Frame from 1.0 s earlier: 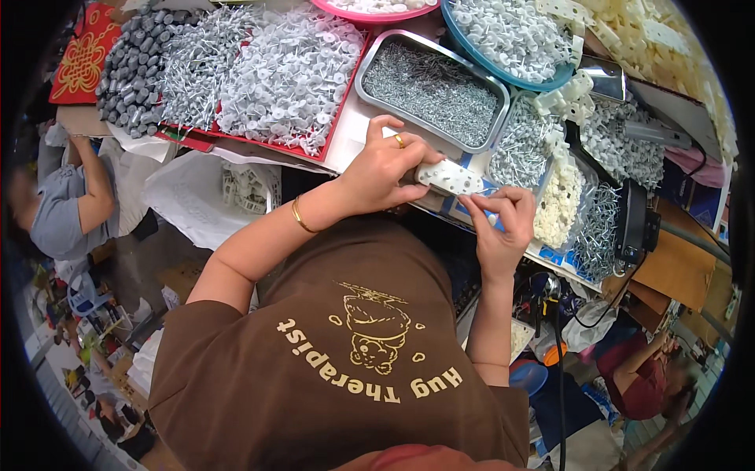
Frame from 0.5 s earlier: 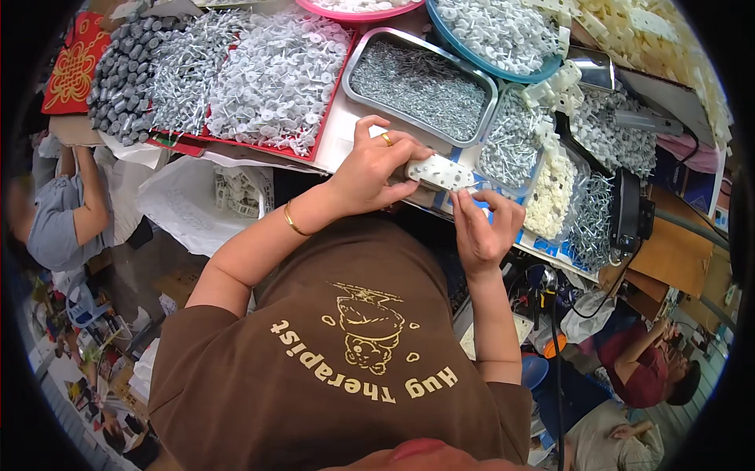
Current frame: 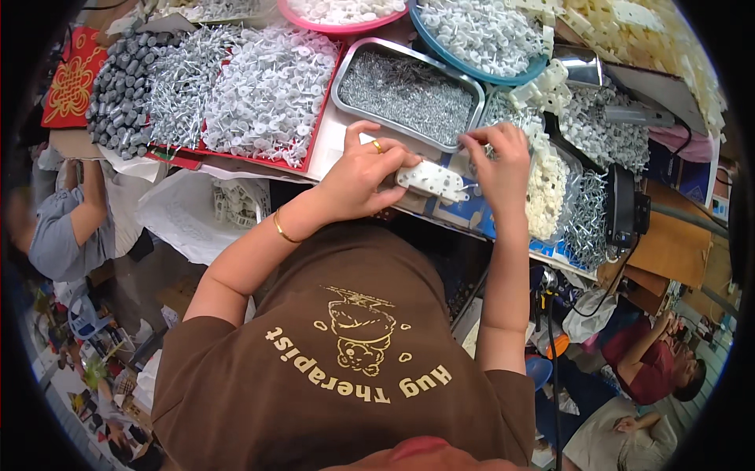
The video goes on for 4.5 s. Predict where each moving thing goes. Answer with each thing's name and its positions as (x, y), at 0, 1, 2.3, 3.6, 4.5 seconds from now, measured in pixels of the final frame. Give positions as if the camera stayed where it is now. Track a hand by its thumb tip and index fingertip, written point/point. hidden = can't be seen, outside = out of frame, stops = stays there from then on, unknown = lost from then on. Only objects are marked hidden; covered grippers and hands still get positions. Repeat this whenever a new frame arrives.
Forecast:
left hand: (401, 189)/(412, 165) (397, 108)/(393, 104) (412, 112)/(406, 110) (391, 185)/(390, 178) (413, 119)/(407, 114)
right hand: (469, 139)/(478, 135) (457, 150)/(461, 146) (457, 127)/(465, 125) (443, 127)/(451, 125) (472, 124)/(474, 115)

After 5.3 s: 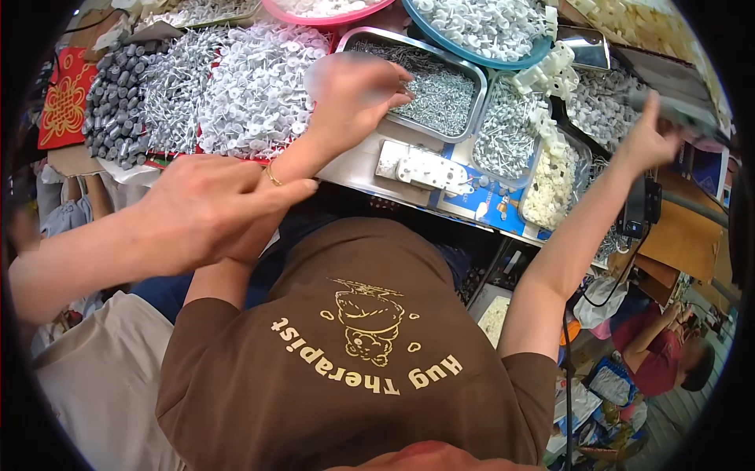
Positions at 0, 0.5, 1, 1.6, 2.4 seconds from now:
white perforated plastic block: (432, 171) (454, 173) (452, 175) (449, 176) (427, 167)
gray electric screwdriver: (675, 114) (596, 195) (578, 222) (566, 214) (525, 272)
left hand: (397, 97)/(399, 92) (442, 186)/(444, 179) (449, 198)/(454, 191) (447, 192)/(456, 160) (412, 186)/(397, 151)
right hand: (650, 84)/(666, 96) (641, 224)/(556, 142) (586, 230)/(521, 153) (562, 224)/(503, 159) (573, 283)/(523, 178)

